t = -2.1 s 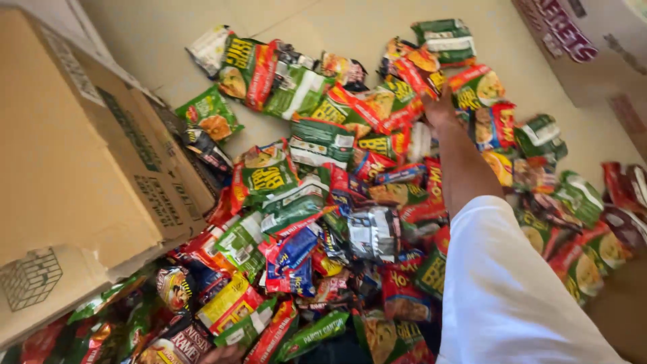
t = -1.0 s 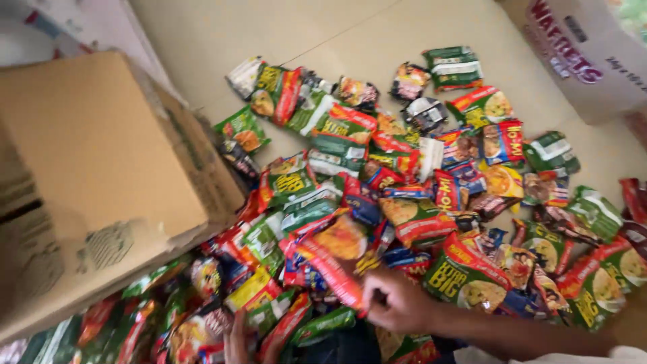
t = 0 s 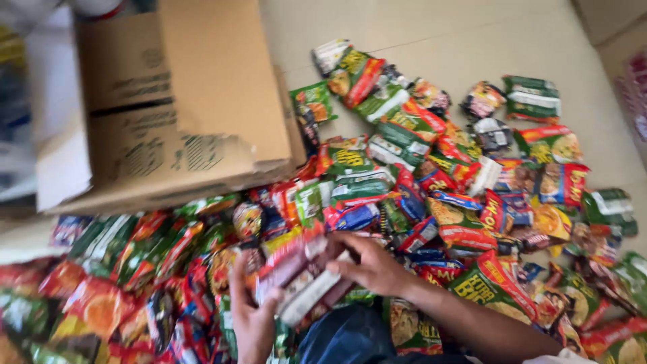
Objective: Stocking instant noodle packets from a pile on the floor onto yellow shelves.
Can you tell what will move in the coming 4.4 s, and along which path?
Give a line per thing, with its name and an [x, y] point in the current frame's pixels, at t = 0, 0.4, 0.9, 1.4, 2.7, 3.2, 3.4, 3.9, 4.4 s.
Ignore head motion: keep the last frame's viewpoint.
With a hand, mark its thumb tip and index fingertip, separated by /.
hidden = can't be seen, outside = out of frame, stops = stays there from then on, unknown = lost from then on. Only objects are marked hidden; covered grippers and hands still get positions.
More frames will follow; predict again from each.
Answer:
maroon Xtra Big noodle packet: [303, 278] [292, 254] [243, 236] outside hidden hidden hidden hidden hidden
left hand: [285, 290]/[253, 258] [263, 275]/[252, 253] [202, 289]/[191, 259] outside unknown
right hand: [331, 268]/[326, 245] [323, 242]/[315, 223] [282, 221]/[274, 202] outside unknown

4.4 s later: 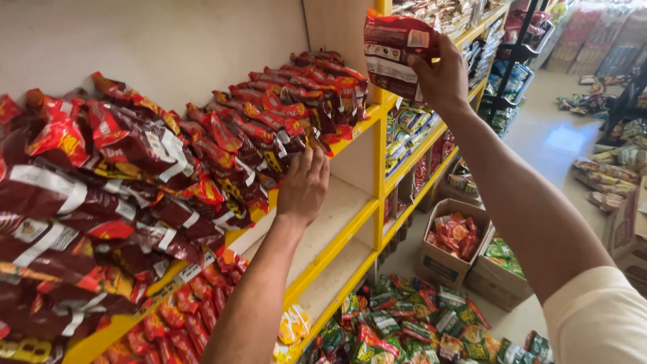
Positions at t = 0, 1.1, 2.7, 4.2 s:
maroon Xtra Big noodle packet: [397, 56] [379, 85] hidden hidden
left hand: [322, 174]/[323, 151] [369, 99]/[377, 65] [337, 308]/[333, 308] outside
right hand: [412, 57]/[425, 41] [378, 91]/[376, 93] [404, 171]/[411, 174] outside

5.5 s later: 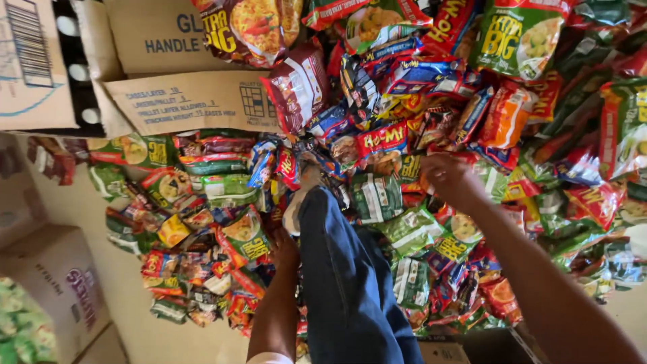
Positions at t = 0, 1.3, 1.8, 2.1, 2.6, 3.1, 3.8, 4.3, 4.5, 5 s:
maroon Xtra Big noodle packet: hidden hidden hidden hidden hidden hidden hidden hidden [245, 165] [229, 190]
small orange-red Ho-Mi packet: hidden hidden [276, 250] [273, 254] [237, 289] [229, 287] [218, 284] hidden hidden hidden
dark green noodle packet: [217, 165] [217, 165] [217, 165] [217, 165] [217, 165] [217, 165] [217, 165] [210, 144] [214, 151] [223, 175]
left hand: [297, 241]/[281, 228] [312, 227]/[286, 222] [292, 252]/[274, 257] [289, 257]/[269, 268] [262, 287]/[240, 305] [231, 272]/[215, 278] [250, 218]/[250, 218] [226, 155]/[221, 149] [231, 171]/[226, 158] [205, 182]/[208, 164]
right hand: [428, 171]/[422, 164] [377, 206]/[370, 188] [393, 217]/[385, 197] [399, 215]/[393, 199] [398, 219]/[395, 202] [390, 216]/[388, 206] [296, 194]/[292, 187] [289, 190]/[286, 186] [267, 184]/[263, 164] [241, 184]/[248, 166]

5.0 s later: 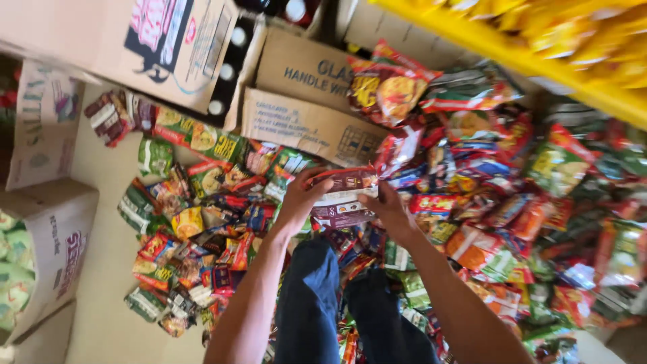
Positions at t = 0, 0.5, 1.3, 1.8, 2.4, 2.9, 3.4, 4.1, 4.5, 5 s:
maroon Xtra Big noodle packet: [344, 197] [477, 323] outside hidden hidden hidden hidden hidden hidden hidden
left hand: [333, 186]/[329, 173] [447, 293]/[443, 270] unknown
right hand: [361, 196]/[360, 185] [529, 345]/[512, 288] outside unknown

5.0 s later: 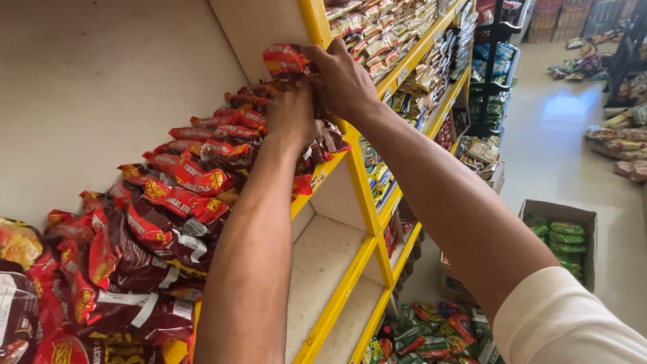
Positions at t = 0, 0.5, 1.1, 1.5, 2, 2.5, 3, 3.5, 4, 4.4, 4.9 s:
maroon Xtra Big noodle packet: [289, 65] [279, 85] [284, 94] [286, 95] [284, 92] [275, 95] [279, 92] [282, 92] [271, 93] hidden hidden
left hand: [320, 125]/[310, 87] [303, 119]/[297, 96] [300, 124]/[301, 112] [324, 147]/[292, 100] [314, 113]/[294, 86] [303, 138]/[290, 101] [322, 166]/[301, 108] [311, 180]/[290, 131] [313, 179]/[296, 141] [272, 355]/[262, 334] outside
right hand: [309, 80]/[304, 48] [305, 87]/[292, 74] [309, 107]/[307, 99] [311, 105]/[307, 98] [331, 126]/[302, 94] [307, 132]/[284, 88] [315, 129]/[292, 98] [311, 124]/[291, 87] [314, 144]/[291, 99] [284, 199]/[267, 186] outside

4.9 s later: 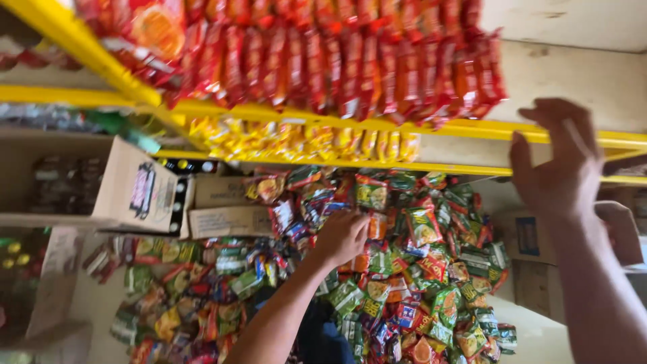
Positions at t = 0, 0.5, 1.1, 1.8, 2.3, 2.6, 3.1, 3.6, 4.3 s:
maroon Xtra Big noodle packet: [282, 216] [282, 216] [287, 212] [295, 222] [306, 231] [314, 231] [339, 232] [409, 237] outside
left hand: [366, 226]/[365, 225] [260, 326]/[256, 321] [289, 223]/[276, 219] [292, 218]/[294, 220] [293, 209]/[286, 208] [301, 214]/[304, 218] [320, 217]/[322, 221] [392, 217]/[388, 210] [645, 201]/[640, 171]
right hand: [522, 138]/[526, 118] [302, 187]/[299, 172] [299, 234]/[300, 229] [297, 241]/[313, 221] [318, 237]/[317, 234] [329, 230]/[324, 231] [353, 237]/[350, 233] [431, 246]/[425, 235] outside

